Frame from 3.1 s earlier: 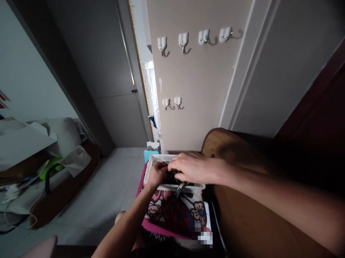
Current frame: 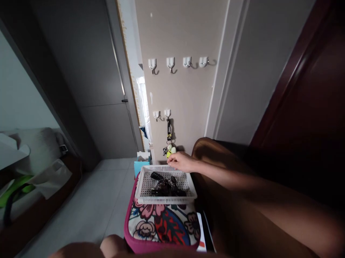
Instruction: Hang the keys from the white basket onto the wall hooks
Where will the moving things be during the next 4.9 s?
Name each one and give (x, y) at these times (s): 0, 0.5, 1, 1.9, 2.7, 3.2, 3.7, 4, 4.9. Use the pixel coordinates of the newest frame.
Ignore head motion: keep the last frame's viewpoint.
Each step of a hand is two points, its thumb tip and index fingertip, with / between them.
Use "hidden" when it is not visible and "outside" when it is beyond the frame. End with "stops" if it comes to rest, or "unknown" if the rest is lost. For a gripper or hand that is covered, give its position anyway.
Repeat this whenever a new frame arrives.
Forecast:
key bunch with brown strap and black fob: (158, 178) (158, 178) (158, 178) (162, 180) (164, 149) (162, 140) stops
right hand: (170, 164)/(168, 166) (171, 168)/(169, 169) (174, 177)/(172, 176) (166, 184)/(163, 181) (158, 137)/(156, 140) (159, 128)/(156, 130) (162, 140)/(161, 142) (162, 130)/(158, 125) (166, 122)/(158, 117)

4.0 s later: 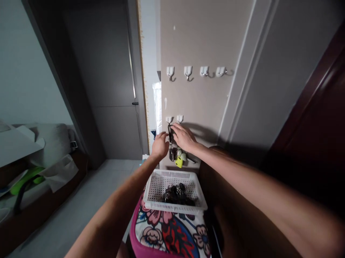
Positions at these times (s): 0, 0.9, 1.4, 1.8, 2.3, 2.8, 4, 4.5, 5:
carabiner key bunch with dark blue key: hidden hidden hidden hidden (173, 189) (173, 189) (176, 172) (174, 160) (172, 151)
left hand: (166, 144)/(169, 136) (160, 159)/(164, 149) (171, 195)/(171, 185) (168, 190)/(168, 189) (165, 189)/(166, 188) (166, 189)/(168, 187) (175, 179)/(176, 180) (171, 158)/(172, 162) (170, 141)/(171, 144)
right hand: (174, 135)/(169, 129) (178, 127)/(170, 122) (175, 135)/(167, 129) (185, 196)/(179, 191) (183, 175)/(188, 182) (182, 188)/(177, 183) (179, 162)/(178, 166) (178, 160)/(175, 159) (181, 158)/(180, 163)

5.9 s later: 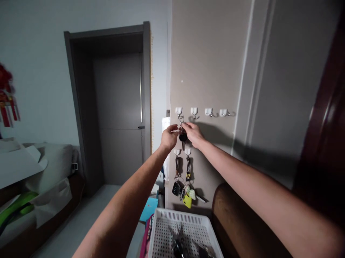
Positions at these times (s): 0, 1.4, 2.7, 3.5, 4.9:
carabiner key bunch with black keys: (178, 242) (180, 248) (187, 244) (181, 223) (192, 133)
left hand: (178, 134)/(178, 126) (172, 251)/(177, 238) (183, 244)/(187, 234) (183, 228)/(186, 229) (194, 143)/(191, 132)
right hand: (181, 125)/(179, 127) outside (199, 257)/outside (180, 223)/(179, 221) (194, 117)/(194, 118)

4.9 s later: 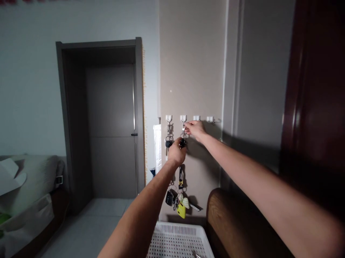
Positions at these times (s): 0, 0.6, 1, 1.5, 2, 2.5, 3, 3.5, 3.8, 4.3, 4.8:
small ring of black keys: hidden outside outside outside (183, 243) (181, 223) (185, 208) (181, 201) (183, 198) (189, 200) (199, 141)
left hand: (184, 149)/(181, 138) (174, 215)/(174, 204) outside outside (182, 248)/(179, 250) (182, 230)/(179, 228) (181, 209)/(179, 205) (183, 202)/(179, 199) (186, 201)/(182, 196) (193, 194)/(192, 191) (190, 167)/(192, 164)
right hand: (184, 124)/(184, 125) (183, 188)/(180, 183) outside outside (186, 250)/(190, 254) (184, 224)/(180, 223) (190, 213)/(184, 208) (190, 210)/(186, 208) (189, 205)/(184, 202) (191, 196)/(190, 197) (200, 133)/(200, 133)

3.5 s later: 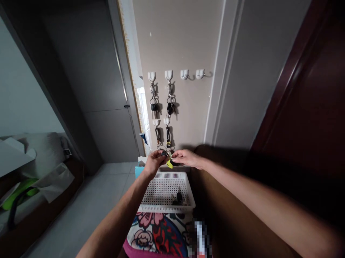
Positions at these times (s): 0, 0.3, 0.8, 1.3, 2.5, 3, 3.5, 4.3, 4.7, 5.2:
small ring of black keys: (167, 156) (168, 154) (173, 153) (185, 99) (185, 95) stops
round black key on linked rings: (178, 198) (178, 198) (178, 198) (178, 198) hidden (180, 197) (177, 186) (177, 200) (175, 193) (173, 180)
left hand: (167, 156)/(165, 154) (169, 155)/(167, 152) (175, 149)/(175, 147) (173, 127)/(176, 124) (180, 200)/(182, 193) (179, 203)/(182, 197) (176, 183)/(177, 183) (172, 204)/(181, 201) (175, 187)/(176, 187) (175, 170)/(172, 164)
right hand: (173, 161)/(171, 160) (172, 157)/(170, 156) (175, 151)/(174, 151) (186, 90)/(186, 91) (184, 185)/(181, 185) (185, 205)/(186, 199) (179, 180)/(179, 182) (183, 199)/(181, 194) (181, 190)/(180, 188) (178, 171)/(177, 172)

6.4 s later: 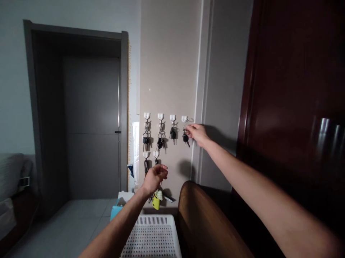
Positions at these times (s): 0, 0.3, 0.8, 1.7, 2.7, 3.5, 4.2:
key bunch with black strap and yellow tag: (157, 197) (157, 197) (157, 197) (157, 197) (154, 188) (156, 188) (136, 231)
key bunch with brown strap and black fob: (147, 168) (147, 168) (147, 168) (147, 168) (143, 183) (146, 185) (145, 252)
round black key on linked rings: (185, 136) (186, 127) (183, 136) stops
left hand: (168, 173)/(167, 170) (165, 170)/(163, 167) (164, 190)/(165, 187) (152, 255)/(154, 251) (147, 170)/(147, 169) (150, 171)/(150, 174) (147, 148)/(144, 145)
right hand: (186, 127)/(185, 128) (187, 118)/(187, 119) (185, 137)/(183, 136) (172, 251)/(169, 248) (156, 166)/(157, 169) (156, 164)/(157, 167) (161, 141)/(163, 139)

